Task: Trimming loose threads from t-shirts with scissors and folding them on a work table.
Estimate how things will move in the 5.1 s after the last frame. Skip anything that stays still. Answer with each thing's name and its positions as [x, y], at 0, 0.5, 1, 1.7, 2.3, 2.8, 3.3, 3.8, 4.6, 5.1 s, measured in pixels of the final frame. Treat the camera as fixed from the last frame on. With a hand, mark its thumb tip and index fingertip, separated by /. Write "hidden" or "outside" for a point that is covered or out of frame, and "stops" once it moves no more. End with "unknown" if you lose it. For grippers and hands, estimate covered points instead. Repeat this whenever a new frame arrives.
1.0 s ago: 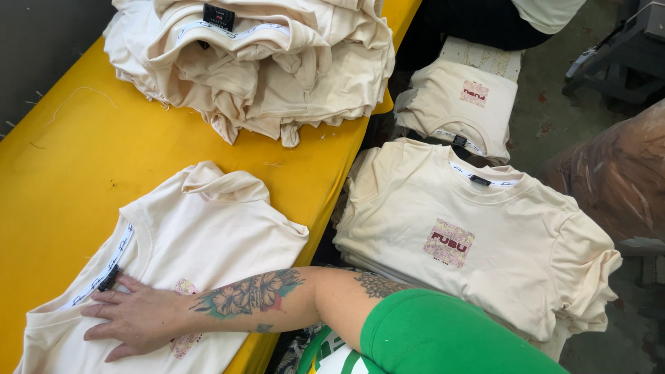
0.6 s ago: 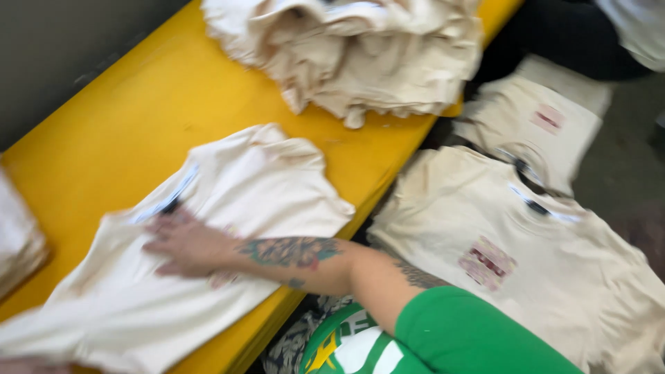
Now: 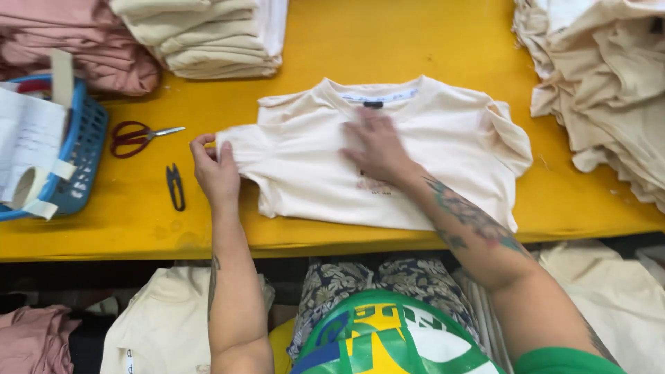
cream FUBU t-shirt: [376, 161] [379, 165] [373, 171] [381, 171] [379, 173] [379, 172] [377, 170] [375, 167] [380, 163] [390, 167]
left hand: [218, 140]/[207, 135] [390, 87]/[374, 78] [372, 106]/[373, 99] [402, 118]/[405, 106] [317, 108]/[309, 101] [306, 109]/[309, 107] [307, 105]/[313, 110] [314, 108]/[316, 121] [317, 106]/[323, 111] [318, 107]/[324, 108]
right hand: [338, 154]/[338, 125] [411, 100]/[435, 79] [427, 103]/[428, 98] [429, 98]/[425, 102] [428, 115]/[430, 111] [436, 94]/[440, 96] [446, 86]/[441, 95] [515, 337]/[424, 366] [347, 152]/[339, 124] [327, 142]/[330, 119]

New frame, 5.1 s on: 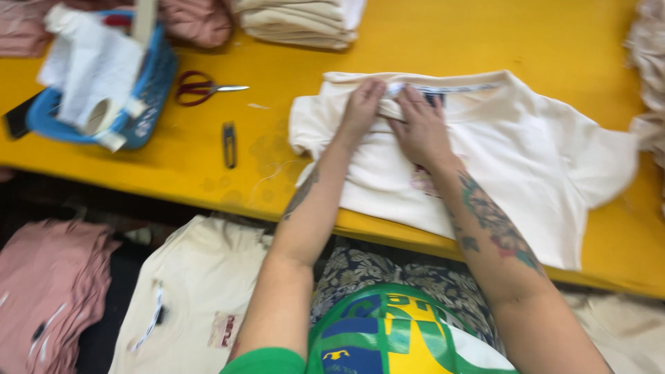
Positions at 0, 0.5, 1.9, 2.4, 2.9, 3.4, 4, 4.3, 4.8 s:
cream FUBU t-shirt: [447, 161] [421, 153] [442, 156] [449, 157] [435, 153] [419, 156] [419, 161] [428, 161] [433, 158]
left hand: [384, 83]/[390, 86] [376, 92]/[385, 100] [390, 120]/[387, 111] [418, 114]/[406, 116] [381, 40]/[376, 34] [320, 83]/[322, 76] [318, 83]/[320, 78] [313, 79]/[314, 82] [314, 84]/[318, 75]
right hand: [388, 122]/[396, 98] [379, 123]/[390, 108] [505, 109]/[520, 81] [509, 146]/[518, 132] [536, 124]/[552, 133] [569, 110]/[572, 104] [559, 131]/[568, 121] [576, 125]/[569, 119] [566, 112]/[569, 110]

